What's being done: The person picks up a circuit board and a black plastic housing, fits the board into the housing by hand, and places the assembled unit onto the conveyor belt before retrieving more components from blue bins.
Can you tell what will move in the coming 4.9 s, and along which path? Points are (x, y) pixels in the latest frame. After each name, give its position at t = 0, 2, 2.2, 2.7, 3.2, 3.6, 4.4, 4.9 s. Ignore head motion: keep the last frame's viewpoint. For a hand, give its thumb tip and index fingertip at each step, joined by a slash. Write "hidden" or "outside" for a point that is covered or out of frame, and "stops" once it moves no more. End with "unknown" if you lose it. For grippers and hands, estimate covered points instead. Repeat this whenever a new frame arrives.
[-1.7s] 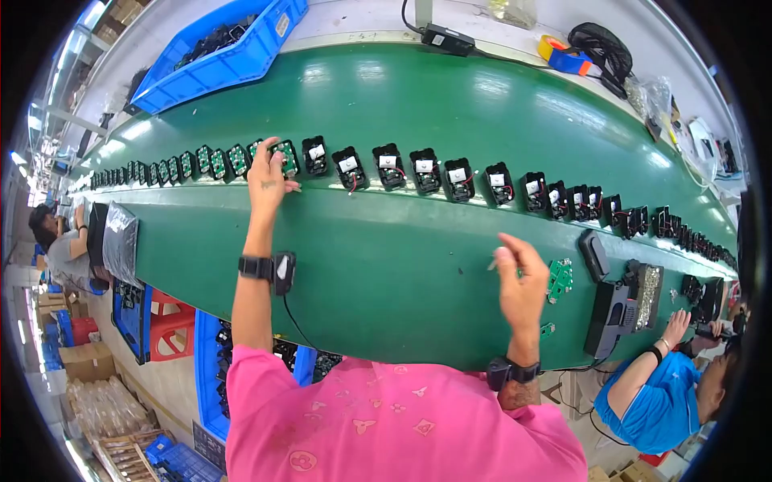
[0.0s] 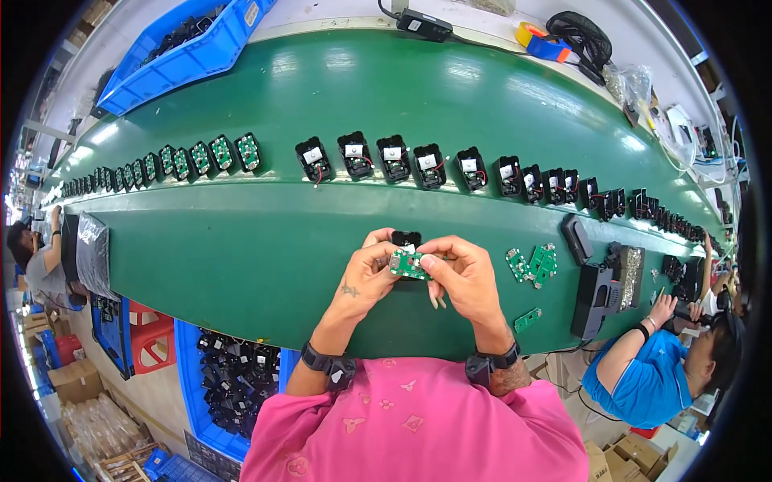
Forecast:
black plastic housing: (407, 247) (408, 237) (409, 235) (413, 237) (416, 239) (409, 240) (430, 240) (424, 243)
green circuit board: (409, 264) (412, 249) (413, 246) (417, 255) (426, 256) (415, 249) (435, 278) (428, 260)
left hand: (404, 269)/(408, 258) (406, 251)/(393, 210) (408, 253)/(393, 211) (410, 261)/(408, 228) (412, 261)/(425, 234) (408, 257)/(394, 218) (419, 265)/(432, 231) (411, 262)/(413, 223)
right hand: (425, 260)/(419, 252) (422, 262)/(419, 256) (426, 259)/(422, 253) (426, 269)/(429, 272) (429, 266)/(432, 266) (430, 250)/(432, 253) (441, 258)/(439, 270) (435, 258)/(440, 268)

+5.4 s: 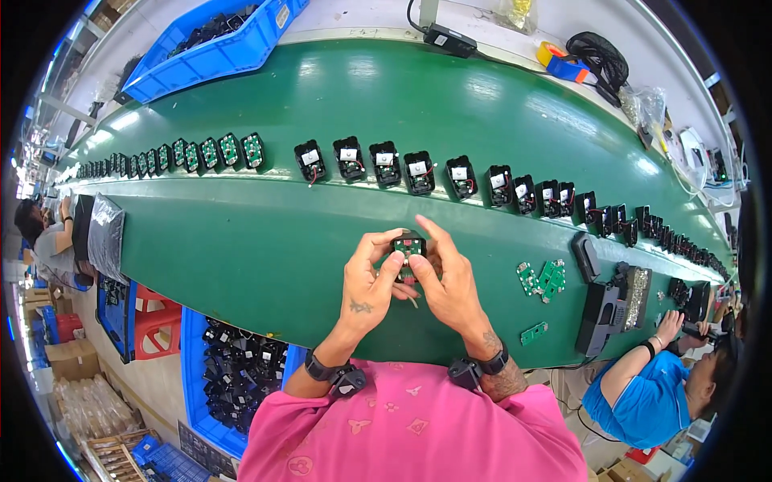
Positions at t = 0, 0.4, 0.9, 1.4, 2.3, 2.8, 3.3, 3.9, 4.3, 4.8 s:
black plastic housing: (408, 254) (400, 253) (307, 199) (280, 161) stops
green circuit board: (408, 255) (400, 253) (308, 198) (280, 160) stops
black plastic housing: (310, 160) (310, 160) (310, 160) (310, 160) (407, 279) (403, 280) (439, 358) (425, 327) (422, 308) (431, 292)
green circuit board: (528, 278) (528, 278) (528, 278) (528, 278) (420, 320) (442, 275) (436, 288) (426, 305) (448, 287) (436, 290)
left hand: (398, 253)/(397, 234) (392, 248)/(392, 234) (294, 191)/(292, 182) (278, 167)/(282, 125) (413, 310)/(428, 276) (418, 285)/(421, 283) (449, 359)/(455, 361) (443, 313)/(444, 320) (444, 308)/(442, 306) (442, 318)/(445, 282)
right hand: (417, 255)/(419, 230) (405, 252)/(400, 226) (395, 258)/(398, 227) (558, 278)/(560, 269) (426, 331)/(408, 309) (447, 290)/(449, 269) (448, 291)/(447, 279) (446, 311)/(440, 306) (464, 282)/(457, 276) (450, 284)/(449, 282)

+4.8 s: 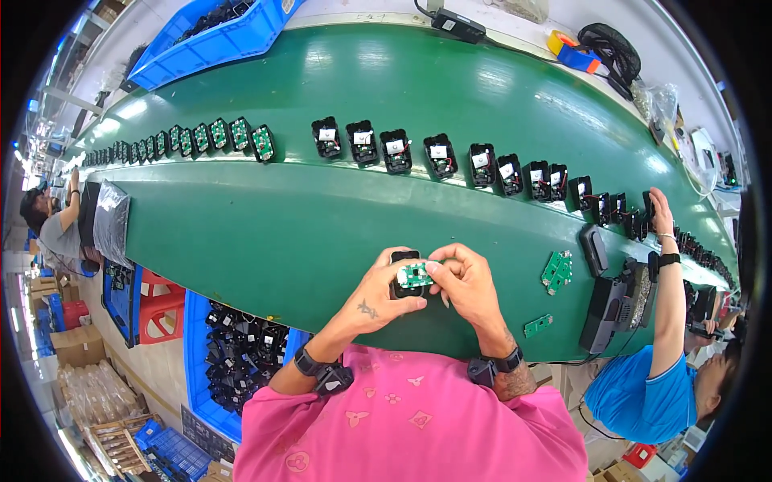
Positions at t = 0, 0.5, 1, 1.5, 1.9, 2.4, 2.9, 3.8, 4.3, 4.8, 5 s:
black plastic housing: (407, 274) (403, 253) (410, 246) (289, 243) (281, 216) (288, 229) (297, 235) (298, 241) (304, 243) stops
green circuit board: (417, 274) (411, 261) (420, 253) (323, 252) (310, 229) (313, 245) (317, 252) (321, 256) stops
left hand: (421, 302)/(425, 265) (412, 274)/(406, 232) (421, 272)/(411, 223) (311, 259)/(314, 220) (303, 244)/(302, 201) (306, 258)/(311, 214) (315, 265)/(317, 219) (316, 270)/(319, 221) (323, 270)/(323, 220) stops
right hand: (429, 266)/(429, 265) (422, 276)/(418, 256) (431, 264)/(433, 259) (344, 255)/(346, 255) (324, 237)/(326, 237) (331, 258)/(336, 258) (334, 264)/(339, 264) (343, 269)/(347, 267) stops

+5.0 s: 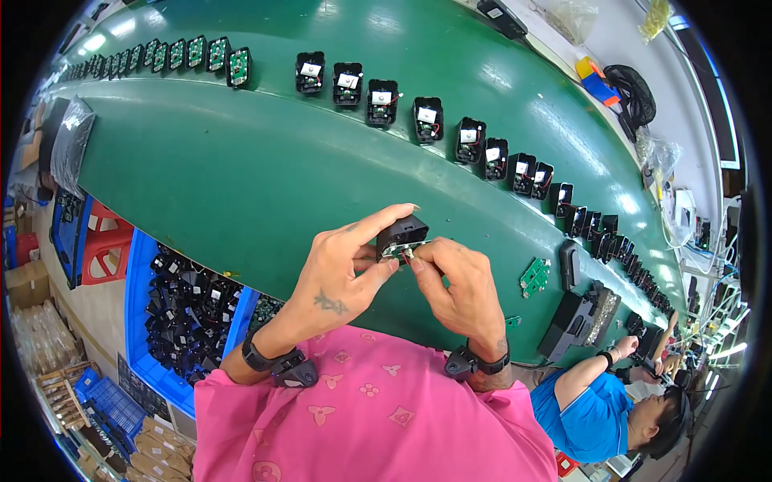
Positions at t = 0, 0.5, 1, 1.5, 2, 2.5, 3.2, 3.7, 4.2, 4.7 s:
black plastic housing: (402, 235) (404, 234) (410, 236) (397, 211) (417, 223) (417, 211) (401, 217) (394, 215) (258, 93) (254, 63)
green circuit board: (405, 248) (409, 250) (417, 251) (407, 229) (429, 238) (420, 238) (407, 217) (400, 214) (259, 91) (262, 81)
left hand: (391, 263)/(407, 208) (395, 263)/(412, 209) (400, 264)/(418, 208) (397, 244)/(400, 191) (410, 249)/(419, 200) (391, 221)/(412, 184) (397, 209)/(402, 190) (388, 205)/(390, 187) (254, 84)/(257, 73) (270, 84)/(286, 32)
right hand: (419, 265)/(421, 263) (418, 261)/(421, 261) (424, 262)/(429, 265) (433, 243)/(439, 242) (428, 245)/(427, 250) (422, 237)/(429, 254) (408, 219)/(417, 180) (403, 209)/(402, 182) (430, 236)/(433, 213) (538, 284)/(558, 277)

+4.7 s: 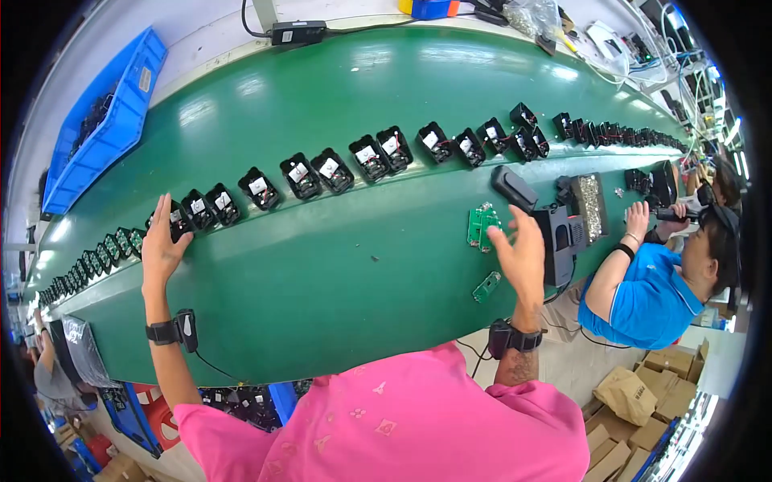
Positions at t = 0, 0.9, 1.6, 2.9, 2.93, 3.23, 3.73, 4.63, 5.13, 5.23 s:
green circuit board: (174, 237) (161, 225) stops
black plastic housing: (199, 210) (326, 286) (335, 268) (313, 255) (313, 254) (317, 257) (323, 255) stops
green circuit board: (484, 225) (363, 244) (335, 270) (325, 263) (326, 264) (329, 268) (333, 269) (338, 266) (343, 276) (344, 274)
left hand: (185, 231)/(166, 191) (330, 280)/(345, 263) (347, 293)/(325, 242) (321, 277)/(305, 245) (322, 278)/(306, 245) (328, 281)/(310, 246) (330, 281)/(320, 248) (335, 279)/(323, 251) (336, 279)/(333, 251) (338, 276)/(336, 249)
right hand: (497, 231)/(513, 210) (380, 246)/(379, 226) (363, 270)/(351, 269) (335, 271)/(341, 271) (335, 271)/(341, 272) (341, 274)/(347, 274) (350, 274)/(356, 275) (349, 267)/(356, 278) (352, 276)/(356, 274) (352, 274)/(355, 273)

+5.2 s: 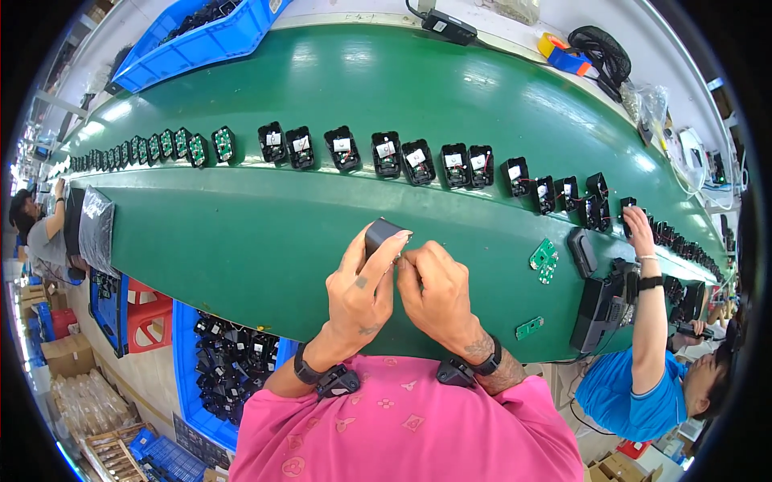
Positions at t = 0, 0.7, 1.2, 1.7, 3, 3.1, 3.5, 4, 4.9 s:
black plastic housing: (385, 239) (391, 242) (399, 237) (391, 252) (400, 250) (398, 248) (369, 227) (379, 240) (357, 236)
green circuit board: (394, 261) (403, 257) (403, 258) (392, 252) (399, 247) (398, 245) (359, 227) (379, 240) (276, 164)
left hand: (388, 260)/(403, 234) (389, 270)/(395, 228) (387, 252)/(397, 218) (382, 254)/(384, 226) (394, 245)/(392, 228) (388, 243)/(388, 227) (354, 226)/(363, 217) (367, 233)/(369, 223) (344, 242)/(351, 223)
right hand: (402, 263)/(407, 263) (410, 260)/(415, 260) (411, 255)/(420, 264) (401, 252)/(408, 253) (404, 246)/(397, 223) (401, 247)/(398, 222) (395, 267)/(396, 221) (395, 274)/(406, 219) (395, 277)/(396, 267)

